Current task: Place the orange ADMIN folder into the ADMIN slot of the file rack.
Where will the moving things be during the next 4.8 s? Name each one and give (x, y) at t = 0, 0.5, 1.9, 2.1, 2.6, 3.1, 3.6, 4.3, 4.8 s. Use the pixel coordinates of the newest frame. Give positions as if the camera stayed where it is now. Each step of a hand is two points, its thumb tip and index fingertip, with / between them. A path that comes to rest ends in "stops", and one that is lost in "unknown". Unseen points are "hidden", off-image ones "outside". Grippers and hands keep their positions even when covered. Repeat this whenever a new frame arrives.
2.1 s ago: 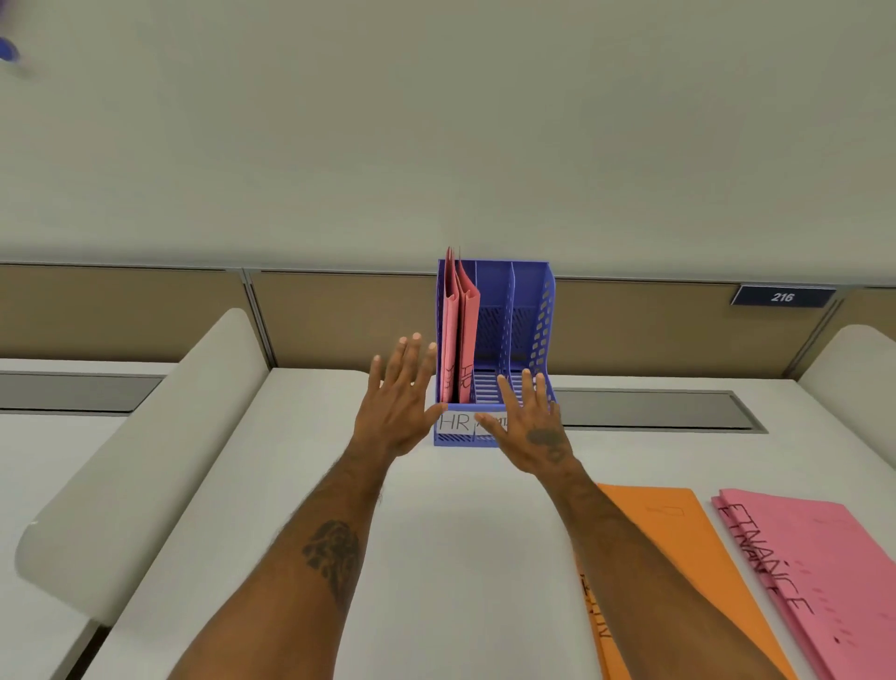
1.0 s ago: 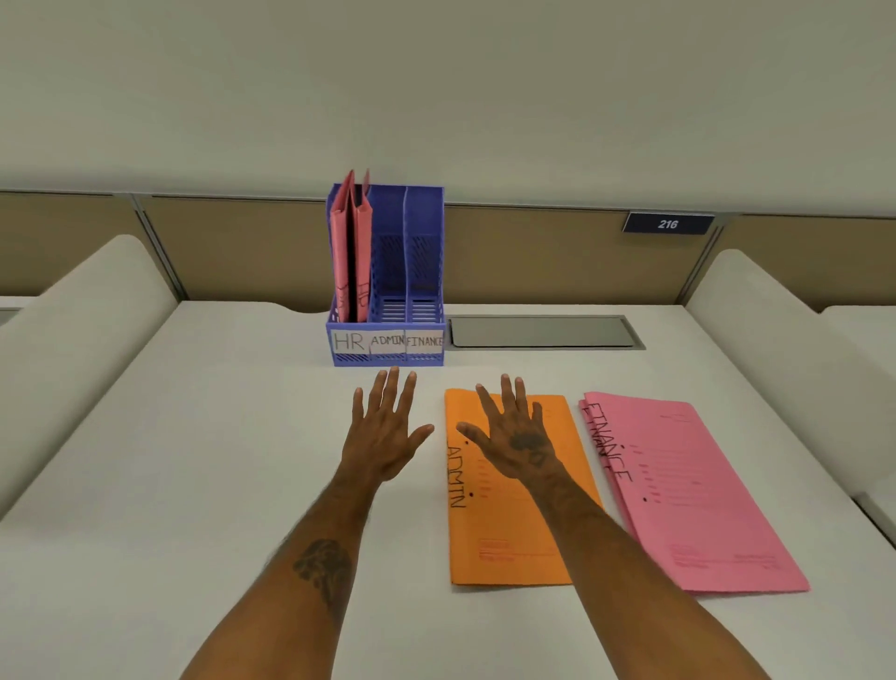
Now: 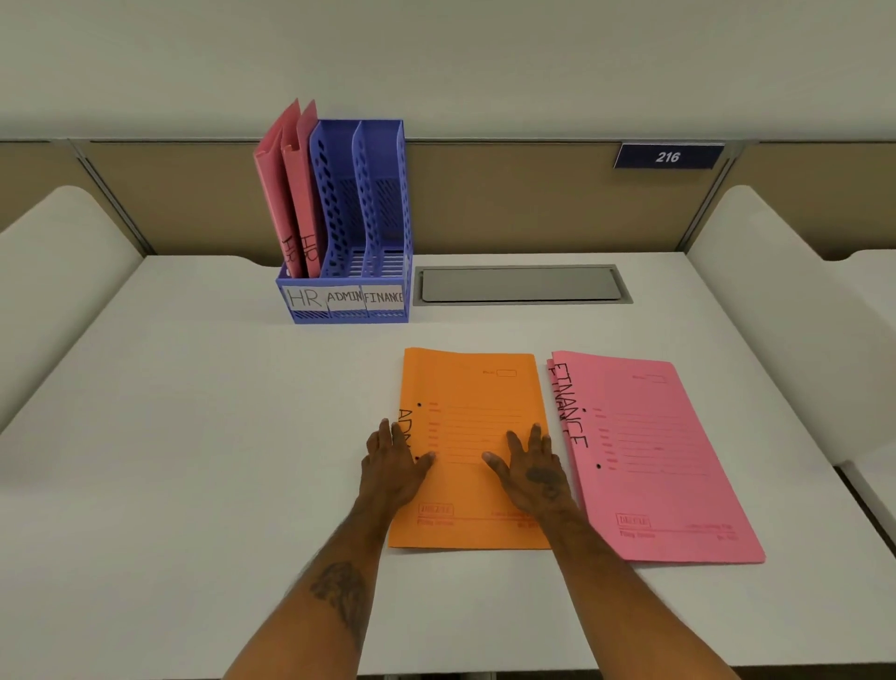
orange ADMIN folder: (470, 449) (471, 444) (327, 285) (304, 272) (295, 205) (297, 143) (305, 176) (316, 183) (320, 199)
left hand: (434, 451)/(394, 425) (435, 436)/(405, 419) (319, 311)/(308, 299) (266, 286)/(284, 290) (295, 223)/(266, 144) (282, 206)/(280, 139) (265, 201)/(252, 141) (258, 202)/(250, 139) (257, 245)/(233, 172)
right hand: (487, 454)/(514, 432) (483, 450)/(512, 429) (306, 177)/(331, 160) (288, 151)/(312, 134) (260, 72)/(279, 60) (277, 67)/(292, 40) (279, 126)/(295, 100) (282, 181)/(310, 146) (286, 243)/(316, 199)

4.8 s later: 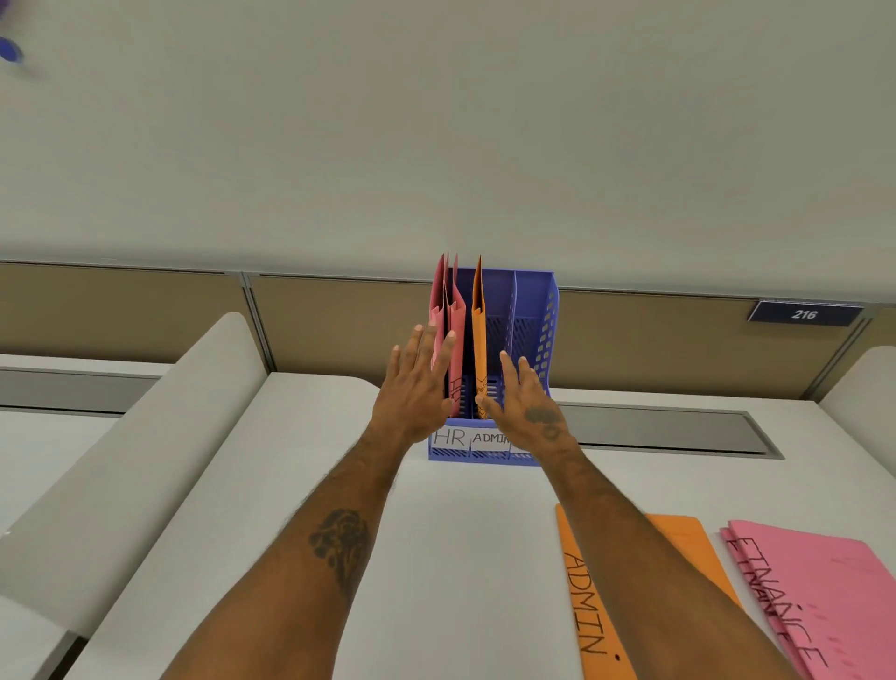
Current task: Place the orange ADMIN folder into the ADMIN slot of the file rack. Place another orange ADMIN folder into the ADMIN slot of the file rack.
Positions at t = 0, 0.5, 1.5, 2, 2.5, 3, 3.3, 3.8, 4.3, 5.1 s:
orange ADMIN folder: (644, 610) (644, 610) (644, 610) (644, 610) (644, 610) (622, 623) (627, 610) (618, 508) (567, 439) (522, 341)
left hand: (453, 398)/(447, 331) (476, 458)/(455, 392) (637, 589)/(602, 518) (650, 634)/(605, 557) (624, 642)/(563, 612) (627, 618)/(580, 609) (636, 601)/(589, 580) (637, 529)/(601, 511) (605, 502)/(584, 493) (486, 353)/(473, 293)
right hand: (479, 396)/(507, 353) (501, 465)/(528, 415) (688, 596)/(693, 541) (700, 637)/(705, 586) (706, 634)/(729, 611) (703, 609)/(725, 600) (697, 598)/(722, 589) (625, 432)/(668, 385) (610, 363)/(633, 318) (529, 239)/(557, 210)

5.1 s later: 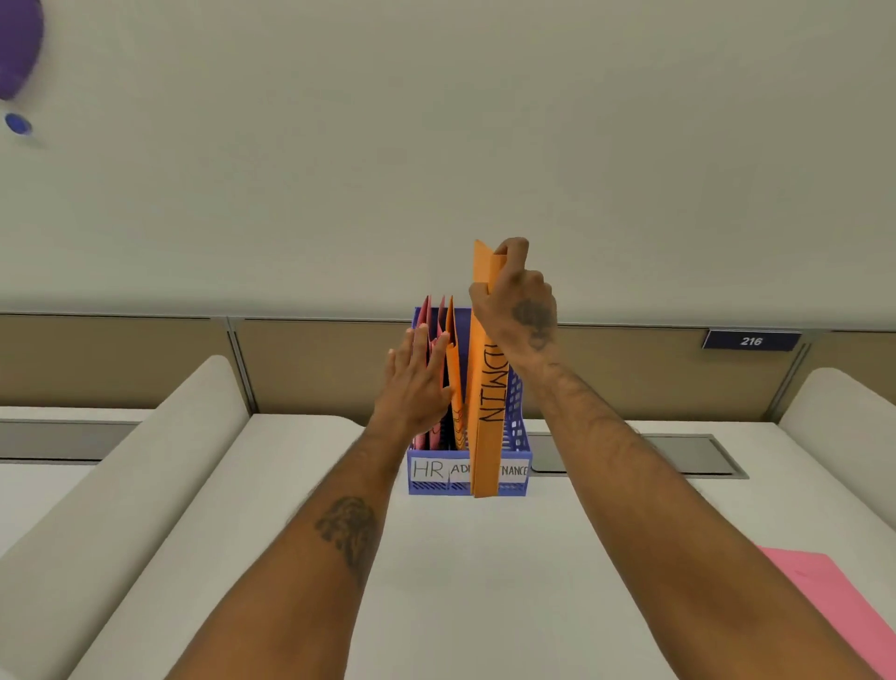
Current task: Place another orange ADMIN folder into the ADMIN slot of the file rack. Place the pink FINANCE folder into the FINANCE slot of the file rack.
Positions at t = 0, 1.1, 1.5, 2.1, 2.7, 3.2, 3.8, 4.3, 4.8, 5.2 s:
orange ADMIN folder: (487, 372) (471, 369) (471, 376) stops
pink FINANCE folder: (837, 610) (837, 610) (837, 610) (837, 610) (837, 610) (837, 610) (837, 610) (837, 610) (837, 610) outside
left hand: (455, 384)/(441, 329) (435, 398)/(444, 339) (437, 397)/(441, 339) (436, 421)/(426, 359) (449, 532)/(430, 470) (533, 570)/(504, 503) (747, 650)/(692, 566) (800, 656)/(730, 575) (819, 671)/(738, 607) (818, 670)/(756, 645)
right hand: (484, 280)/(506, 255) (462, 328)/(481, 311) (458, 349)/(478, 340) (459, 387)/(488, 357) (471, 531)/(494, 474) (591, 588)/(598, 519) (811, 673)/(811, 607) (866, 675)/(869, 625) outside outside

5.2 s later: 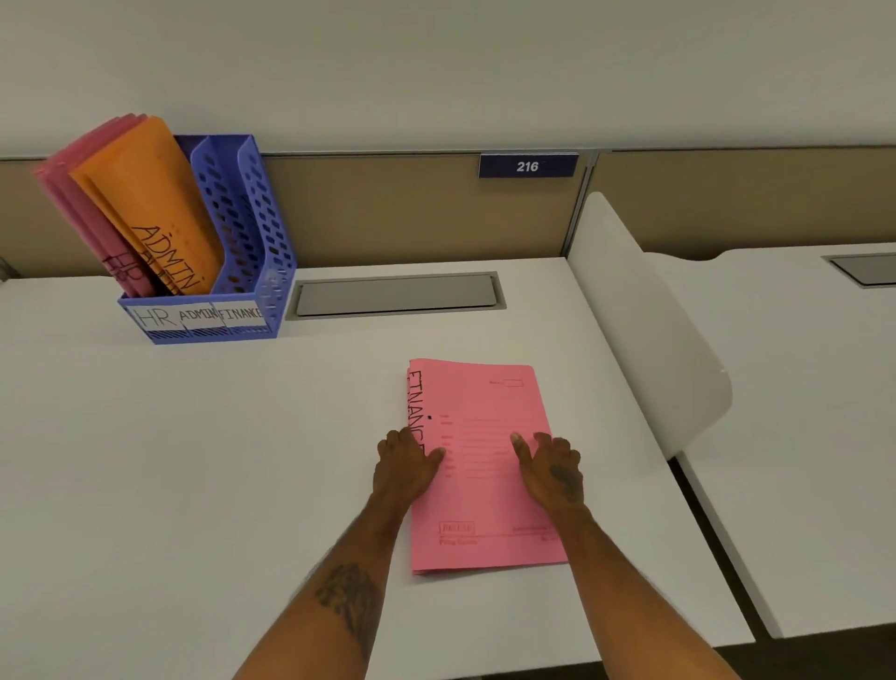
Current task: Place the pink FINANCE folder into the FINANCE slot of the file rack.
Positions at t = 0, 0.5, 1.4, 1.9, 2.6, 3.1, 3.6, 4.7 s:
pink FINANCE folder: (483, 463) (487, 447) (227, 369) (122, 347) (156, 254) (145, 162) (161, 176) (203, 215)
left hand: (442, 449)/(412, 436) (457, 428)/(423, 410) (159, 389)/(150, 373) (74, 406)/(54, 396) (65, 251)/(57, 235) (116, 231)/(80, 151) (112, 232)/(71, 161) (113, 233)/(80, 165)
right hand: (517, 438)/(539, 438) (538, 417)/(549, 425) (210, 324)/(252, 302) outside/(16, 228) (57, 102)/(79, 62) (55, 53)/(56, 2) (83, 120)/(81, 79) (145, 182)/(156, 156)

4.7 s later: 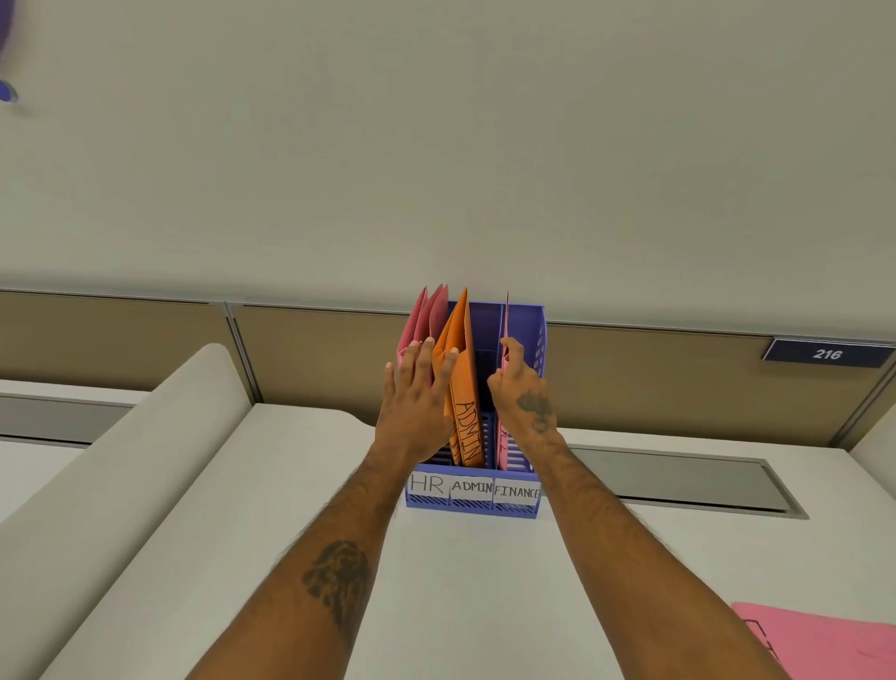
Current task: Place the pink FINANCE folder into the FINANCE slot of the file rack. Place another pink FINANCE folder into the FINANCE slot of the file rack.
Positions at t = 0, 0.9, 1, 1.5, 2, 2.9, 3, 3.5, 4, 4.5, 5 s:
pink FINANCE folder: (829, 648) (829, 648) (829, 648) (829, 648) (829, 648) (829, 648) (829, 648) outside outside outside outside
left hand: (455, 412)/(450, 348) (490, 505)/(454, 437) (497, 521)/(460, 451) (546, 644)/(502, 552) outside/(604, 647) outside outside outside outside outside outside
right hand: (497, 365)/(507, 339) (523, 502)/(538, 429) (533, 517)/(547, 444) (615, 638)/(631, 551) outside outside outside outside outside outside/(848, 674) (658, 678)/(735, 533)

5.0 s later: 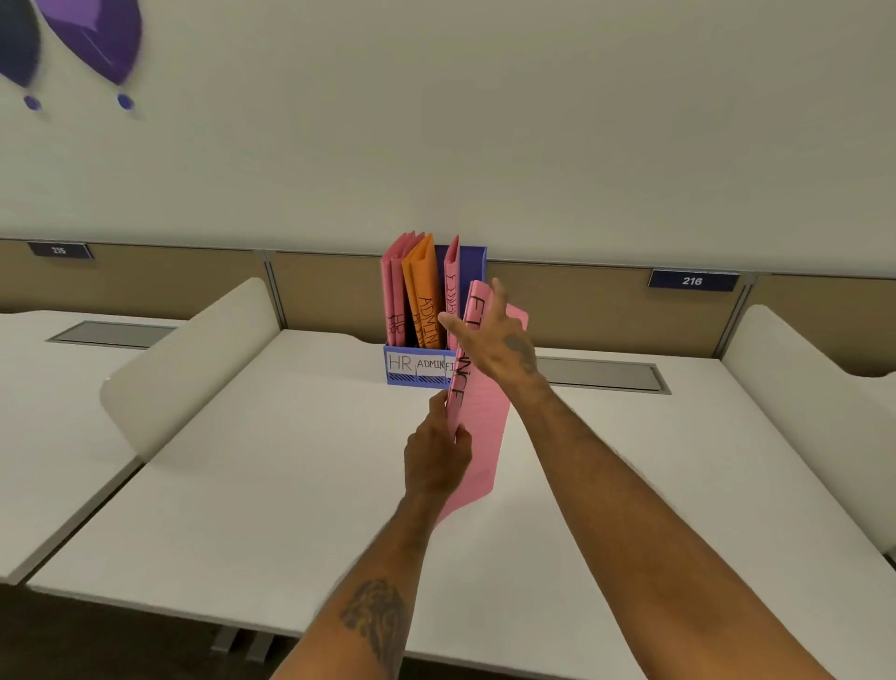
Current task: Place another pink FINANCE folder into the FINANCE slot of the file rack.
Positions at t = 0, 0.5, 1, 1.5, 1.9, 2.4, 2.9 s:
pink FINANCE folder: (479, 402) (459, 371) (465, 318) (459, 263) (454, 244) (451, 263) (456, 278)
left hand: (461, 426)/(446, 396) (463, 401)/(444, 360) (445, 317)/(424, 297) (434, 281)/(416, 243) (432, 284)/(421, 249) (427, 290)/(421, 251) (425, 290)/(420, 252)
right hand: (444, 311)/(495, 280) (458, 288)/(483, 272) (472, 235)/(490, 217) (468, 200)/(485, 180) (461, 209)/(471, 186) (454, 243)/(463, 229) (455, 260)/(465, 255)

